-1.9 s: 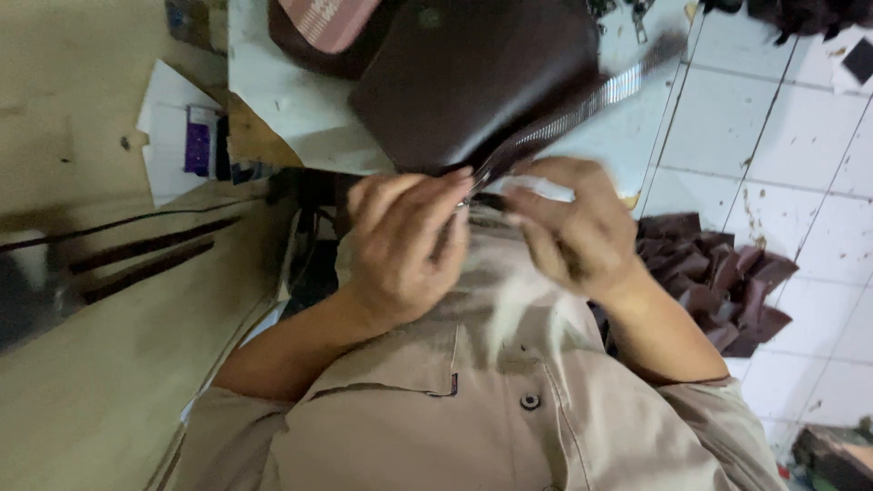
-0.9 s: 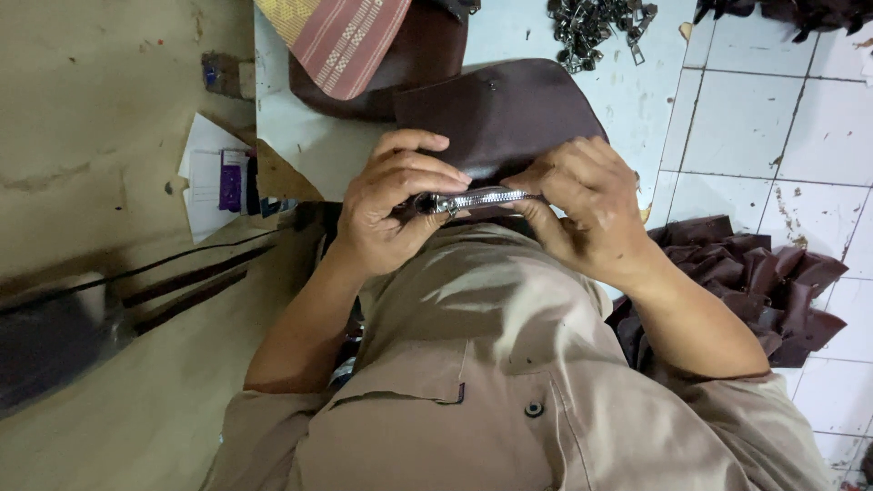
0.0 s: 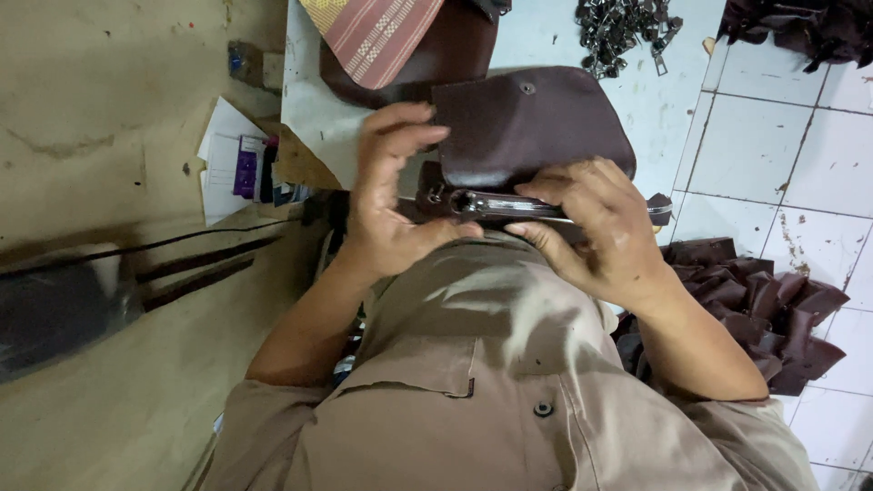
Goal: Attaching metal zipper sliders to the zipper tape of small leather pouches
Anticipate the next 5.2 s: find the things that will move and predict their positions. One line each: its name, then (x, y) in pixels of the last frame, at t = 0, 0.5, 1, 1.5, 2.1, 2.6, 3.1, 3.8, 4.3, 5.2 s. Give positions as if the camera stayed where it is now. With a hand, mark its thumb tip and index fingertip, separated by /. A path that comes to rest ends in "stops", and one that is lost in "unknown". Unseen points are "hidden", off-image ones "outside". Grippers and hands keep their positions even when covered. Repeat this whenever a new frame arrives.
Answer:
brown leather zip pouch: (518, 166) (499, 173) (533, 256) (514, 239) (536, 231) (542, 231) (544, 234) (549, 238) stops
left hand: (480, 228)/(440, 135) (416, 178)/(409, 154) (504, 215)/(491, 209) (486, 91)/(501, 50) (536, 74)/(568, 60) (564, 89)/(585, 66) (578, 84)/(587, 71) (578, 87)/(591, 76) (585, 86)/(587, 85) (583, 88)/(582, 80)
right hand: (514, 229)/(525, 191) (595, 223)/(627, 165) (621, 156)/(625, 130) (543, 117)/(549, 114) (577, 103)/(577, 86) (574, 93)/(574, 94) (571, 100)/(574, 96) (583, 103)/(581, 106) (591, 102)/(589, 105) (603, 96)/(588, 112)

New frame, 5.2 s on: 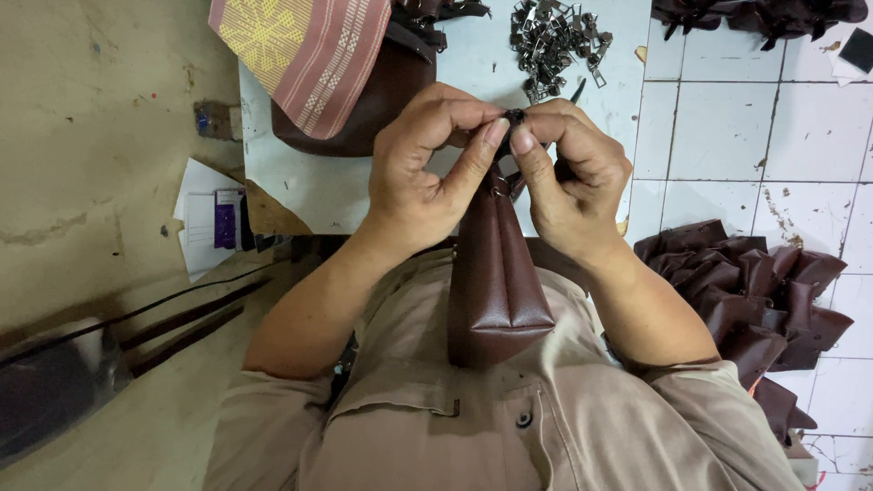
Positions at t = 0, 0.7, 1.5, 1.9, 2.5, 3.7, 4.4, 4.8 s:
left hand: (498, 129)/(497, 122) (507, 149)/(517, 129) (502, 187)/(511, 184) (502, 183)/(510, 185) (509, 177)/(511, 164) (512, 153)/(508, 143) (513, 139)/(511, 141) (525, 167)/(511, 129)
right hand: (522, 132)/(514, 145) (518, 148)/(519, 143) (522, 189)/(508, 174) (522, 189)/(505, 174) (524, 184)/(523, 173) (527, 147)/(523, 160) (532, 141)/(526, 160) (537, 137)/(527, 152)

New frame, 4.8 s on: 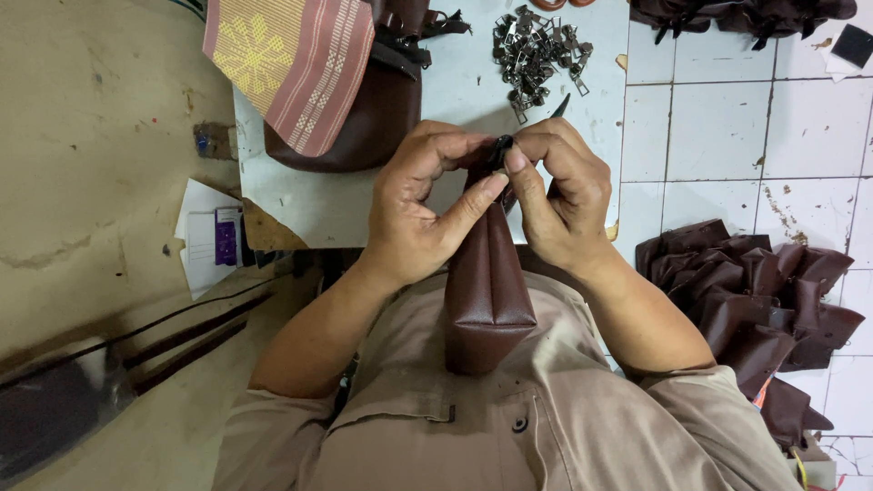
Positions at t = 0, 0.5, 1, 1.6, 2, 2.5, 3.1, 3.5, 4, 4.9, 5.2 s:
brown leather zip pouch: (486, 277) (482, 277) (489, 278) (584, 318) (764, 344) (773, 409) hidden hidden hidden hidden hidden
brown leather pouch with pink and yellow patterned flap: (293, 65) (293, 65) (293, 65) (293, 65) (293, 65) (293, 65) (293, 65) (293, 65) (293, 18) (341, 44) (367, 72)
left hand: (502, 179)/(487, 143) (482, 162)/(490, 139) (481, 189)/(484, 158) (508, 411)/(551, 369) (595, 383)/(577, 393) (543, 205)/(530, 228) (474, 217)/(469, 234) (174, 165)/(207, 196) outside (232, 49)/(236, 22) (348, 154)/(361, 95)
right hand: (514, 149)/(506, 164) (480, 184)/(499, 148) (498, 184)/(502, 132) (673, 296)/(677, 247) (830, 391)/outside (802, 456)/(818, 469) (571, 293)/(574, 286) (624, 230)/(626, 218) (604, 223)/(602, 205) (462, 123)/(436, 95) (371, 120)/(367, 62)

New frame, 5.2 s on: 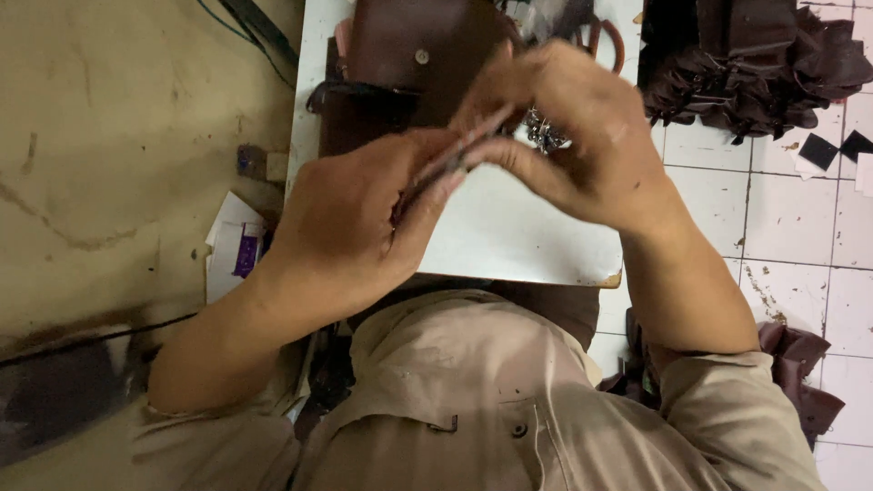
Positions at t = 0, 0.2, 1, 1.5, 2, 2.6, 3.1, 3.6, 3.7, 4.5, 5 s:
brown leather pouch with pink and yellow patterned flap: (457, 123) (433, 158) (434, 260) (469, 285) (483, 284) (490, 276) (494, 255) (509, 253) (515, 251) (458, 296) (450, 297)
metal zipper slider: hidden hidden hidden hidden hidden (589, 137) (608, 172) (567, 187) (562, 191) hidden hidden
left hand: (450, 181)/(455, 138) (418, 192)/(400, 114) (417, 193)/(362, 142) (487, 178)/(463, 203) (499, 199)/(480, 199) (507, 190)/(500, 152) (497, 165)/(493, 146) (524, 172)/(533, 150) (521, 173)/(527, 152) (501, 206)/(500, 191) (500, 183)/(501, 169)
right hand: (470, 157)/(470, 115) (539, 117)/(596, 34) (481, 185)/(483, 178) (506, 201)/(527, 211) (565, 153)/(568, 146) (595, 148)/(594, 137) (611, 173)/(629, 168) (577, 166)/(577, 164) (571, 162)/(573, 155) (480, 183)/(485, 165) (498, 147)/(500, 139)

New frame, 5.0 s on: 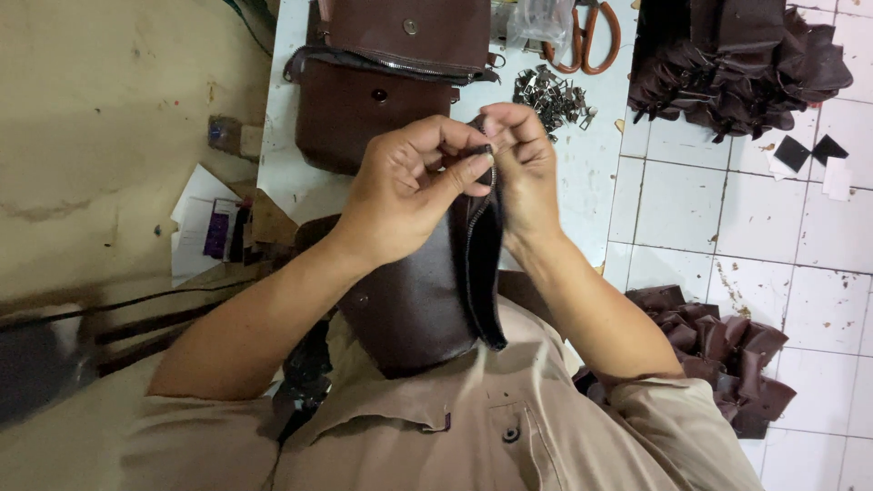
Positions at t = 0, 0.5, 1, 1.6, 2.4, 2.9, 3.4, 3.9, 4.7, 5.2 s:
brown leather pouch with pink and yellow patterned flap: (430, 284) (447, 268) (438, 263) (438, 264) (440, 268) (440, 265) stops
metal zipper slider: hidden (524, 132) (508, 122) (504, 124) (487, 148) (484, 152) (485, 156) (488, 160) (489, 166) (481, 181)
left hand: (487, 164)/(489, 150) (507, 142)/(516, 128) (506, 145)/(506, 124) (499, 135)/(506, 125) (477, 152)/(482, 150) (476, 159)/(479, 162) (477, 162)/(480, 167) (479, 164)/(480, 171) (478, 173)/(484, 168) (452, 161)/(464, 177)
right hand: (487, 126)/(489, 118) (541, 119)/(546, 97) (515, 116)/(508, 103) (511, 120)/(504, 107) (505, 155)/(509, 146) (510, 164)/(510, 147) (514, 166)/(513, 150) (519, 169)/(512, 155) (503, 184)/(503, 158) (503, 183)/(494, 172)

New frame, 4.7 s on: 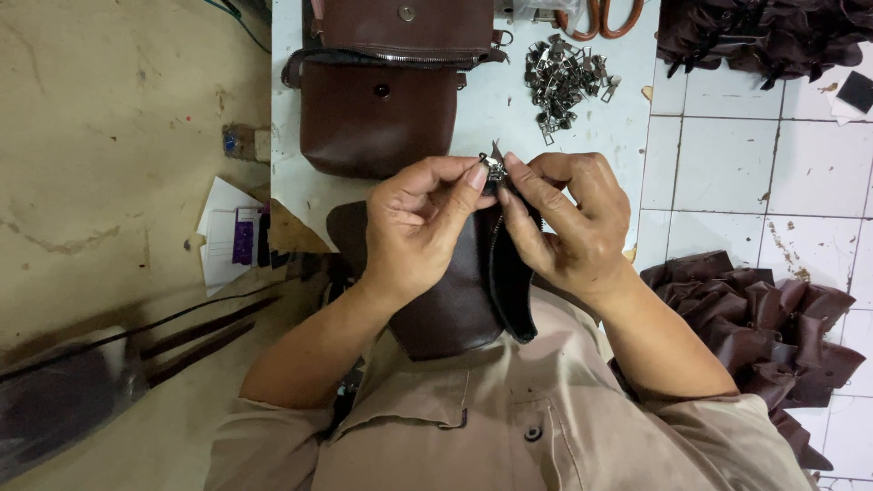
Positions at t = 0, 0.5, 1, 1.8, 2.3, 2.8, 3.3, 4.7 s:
metal zipper slider: (492, 169) (486, 185) (483, 193) (481, 205) (483, 206) (479, 206) (482, 207) (498, 225)
left hand: (482, 177)/(488, 170) (452, 168)/(467, 182) (472, 185)/(482, 191) (475, 193)/(483, 195) (480, 193)/(485, 196) (473, 192)/(478, 197) (472, 192)/(480, 198) (494, 208)/(495, 202)
right hand: (509, 188)/(506, 161) (509, 185)/(498, 176) (500, 192)/(495, 178) (498, 205)/(492, 194) (496, 207)/(497, 187) (493, 207)/(494, 187) (495, 206)/(491, 199) (500, 203)/(500, 195)

